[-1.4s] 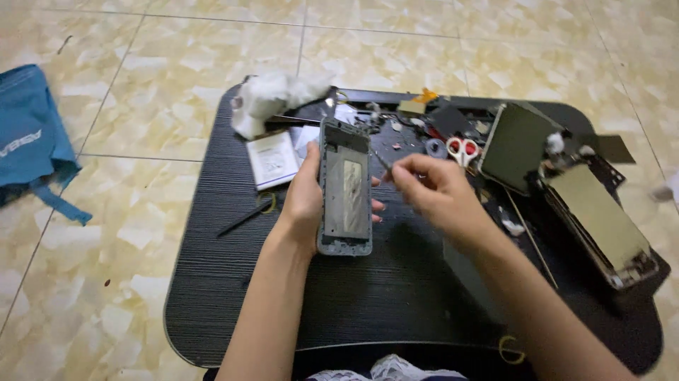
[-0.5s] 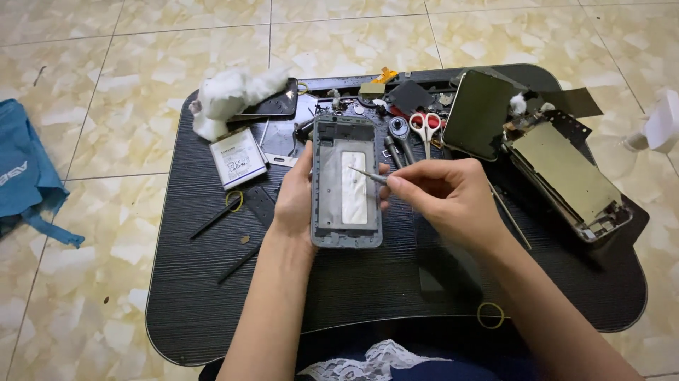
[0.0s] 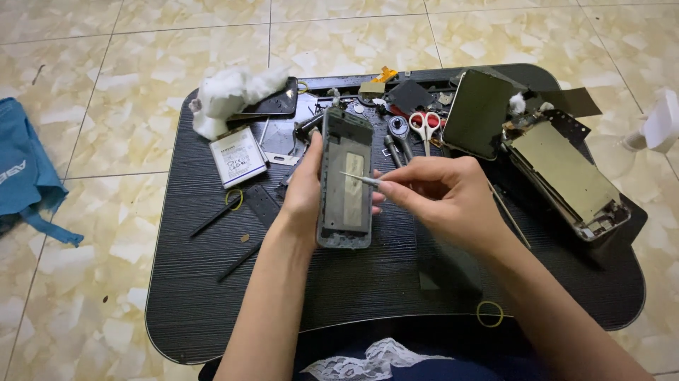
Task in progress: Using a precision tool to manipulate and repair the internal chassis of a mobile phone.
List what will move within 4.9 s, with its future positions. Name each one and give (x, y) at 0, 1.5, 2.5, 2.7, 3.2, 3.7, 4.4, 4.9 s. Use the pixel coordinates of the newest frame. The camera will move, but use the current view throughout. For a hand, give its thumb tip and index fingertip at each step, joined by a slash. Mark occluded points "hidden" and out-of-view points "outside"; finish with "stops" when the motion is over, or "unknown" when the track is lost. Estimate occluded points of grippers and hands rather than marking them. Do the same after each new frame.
gray phone chassis: (346, 180) (348, 166) (354, 186) (351, 194) (345, 206) (342, 212) stops
silver precision screwdriver: (380, 184) (387, 181) (397, 208) (397, 224) (386, 225) (383, 229) (391, 221) (385, 231)
left hand: (310, 126)/(366, 152) (347, 134)/(350, 179) (354, 152)/(341, 173) (347, 172)/(340, 195) (337, 177)/(330, 193) (340, 170)/(328, 186) (338, 173)/(334, 189) (340, 176)/(333, 190)
right hand: (388, 189)/(381, 184) (389, 170)/(388, 200) (398, 195)/(401, 222) (398, 216)/(402, 240) (387, 222)/(392, 240) (386, 228)/(397, 235) (391, 233)/(391, 230) (387, 235)/(384, 234)

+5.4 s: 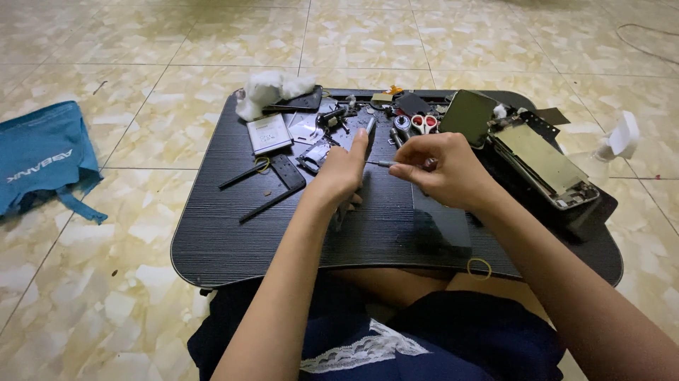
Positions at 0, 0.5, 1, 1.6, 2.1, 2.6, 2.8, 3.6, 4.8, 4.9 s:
right hand: (394, 167)/(392, 165) (396, 170)/(392, 169) (391, 178)/(394, 169) (386, 173)/(388, 174) (393, 168)/(395, 178) (390, 163)/(399, 187) (391, 171)/(394, 171) stops

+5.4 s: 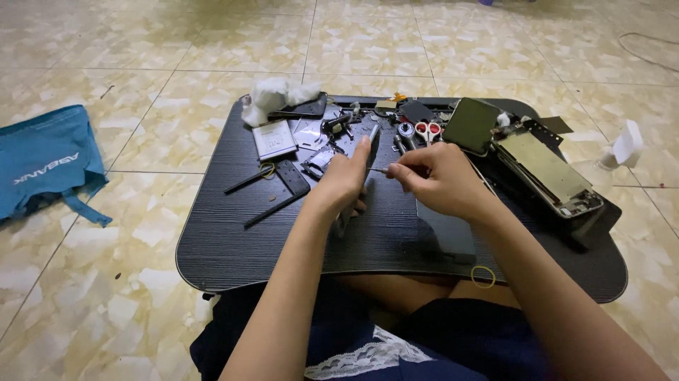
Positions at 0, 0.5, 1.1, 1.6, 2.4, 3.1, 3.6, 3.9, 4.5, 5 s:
gray phone chassis: (361, 180) (354, 182) (368, 192) (330, 177) (311, 158) (312, 156) (308, 155) (309, 156) (303, 149) (301, 140)
silver precision screwdriver: (392, 171) (385, 169) (384, 179) (381, 138) (337, 121) (331, 118) (333, 115) (335, 117) (340, 111) (329, 107)
left hand: (362, 137)/(350, 168) (352, 135)/(352, 170) (346, 151)/(392, 158) (294, 139)/(345, 154) (273, 122)/(323, 133) (274, 121)/(326, 130) (271, 120)/(321, 128) (270, 120)/(322, 129) (263, 116)/(312, 121) (262, 109)/(314, 120)
right hand: (396, 171)/(395, 183) (385, 173)/(382, 171) (385, 183)/(382, 180) (381, 142)/(384, 136) (344, 120)/(339, 118) (337, 113)/(333, 111) (340, 117)/(337, 117) (343, 119)/(340, 118) (348, 116)/(344, 116) (335, 111)/(335, 115)

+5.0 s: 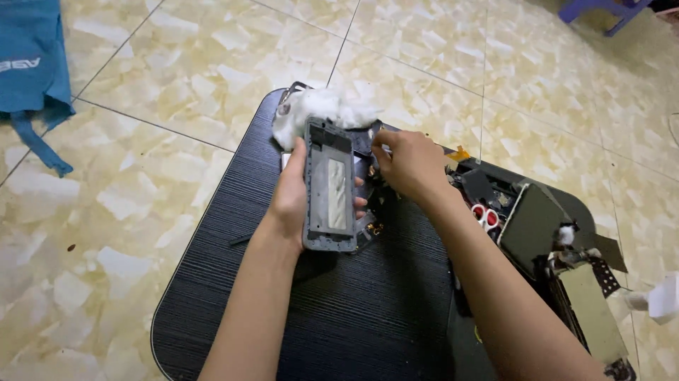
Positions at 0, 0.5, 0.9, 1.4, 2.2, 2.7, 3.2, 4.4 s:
gray phone chassis: (330, 186) (327, 178) (327, 179) (359, 210) (349, 278) (349, 284) (350, 274) (336, 259)
silver precision screwdriver: (372, 139) (367, 131) (365, 134) (440, 171) (453, 296) (484, 282) (449, 259) hidden
ratchet wrench with red and black handle: (470, 259) (470, 259) (470, 259) (470, 259) (470, 259) (470, 259) (470, 259) (475, 236)
left hand: (293, 134)/(352, 159) (291, 126)/(347, 152) (288, 128)/(346, 152) (324, 157)/(384, 178) (318, 227)/(380, 244) (319, 228)/(382, 250) (319, 221)/(380, 239) (304, 205)/(366, 223)
right hand: (379, 149)/(376, 149) (373, 140)/(373, 144) (372, 139)/(370, 139) (439, 175)/(429, 172) (439, 293)/(437, 287) (439, 279)/(474, 275) (434, 260)/(461, 262) (452, 253)/(463, 253)

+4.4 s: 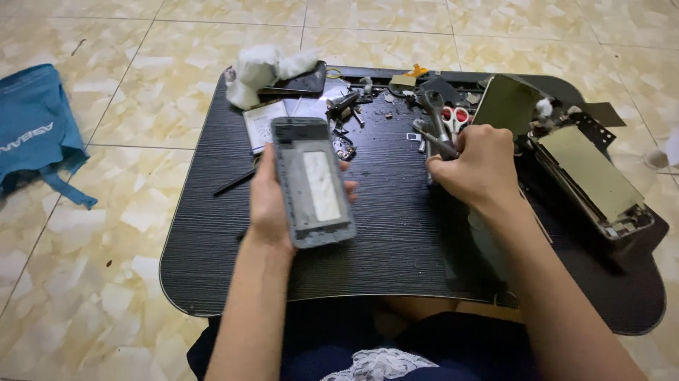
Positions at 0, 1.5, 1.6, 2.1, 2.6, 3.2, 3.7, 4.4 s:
gray phone chassis: (313, 183) (349, 184) (348, 183) (352, 181) (356, 179) stops
silver precision screwdriver: (437, 144) (382, 197) (383, 200) (387, 202) (394, 194) (398, 188) (394, 189) (399, 196)
ratchet wrench with red and black handle: (438, 122) (429, 137) stops
left hand: (266, 138)/(331, 142) (306, 138)/(365, 154) (309, 135)/(363, 154) (318, 128)/(366, 155) (325, 129)/(366, 157) (325, 128)/(362, 159) (325, 127)/(363, 160) (332, 130)/(367, 163)
right hand: (436, 159)/(448, 158) (390, 209)/(383, 194) (389, 209)/(382, 199) (393, 209)/(385, 198) (399, 200)/(391, 200) (389, 200)/(389, 184) (398, 195)/(399, 185) (400, 186)/(399, 197)

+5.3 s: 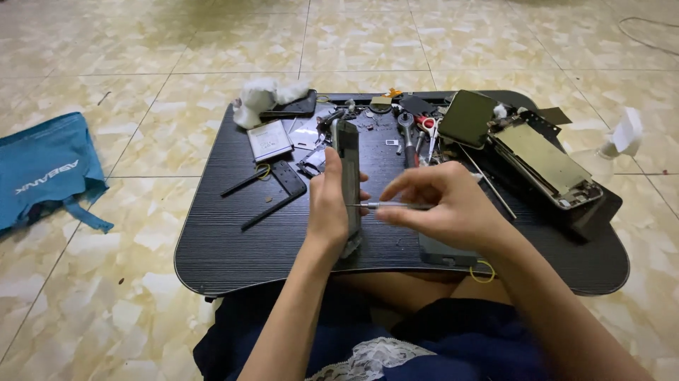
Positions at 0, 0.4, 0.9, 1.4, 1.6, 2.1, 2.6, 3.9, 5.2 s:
left hand: (324, 147)/(367, 179) (325, 146)/(366, 178) (327, 144)/(367, 178) (330, 140)/(372, 174) (332, 139)/(373, 173) (314, 143)/(369, 161) (316, 145)/(372, 163) (327, 141)/(373, 169) (338, 144)/(368, 172)
right hand: (382, 217)/(382, 202) (384, 215)/(386, 205) (384, 214)/(386, 200) (389, 217)/(392, 201) (395, 198)/(398, 221) (393, 200)/(391, 209) (394, 198)/(394, 208) (395, 203)/(395, 207) (395, 205)/(400, 214)

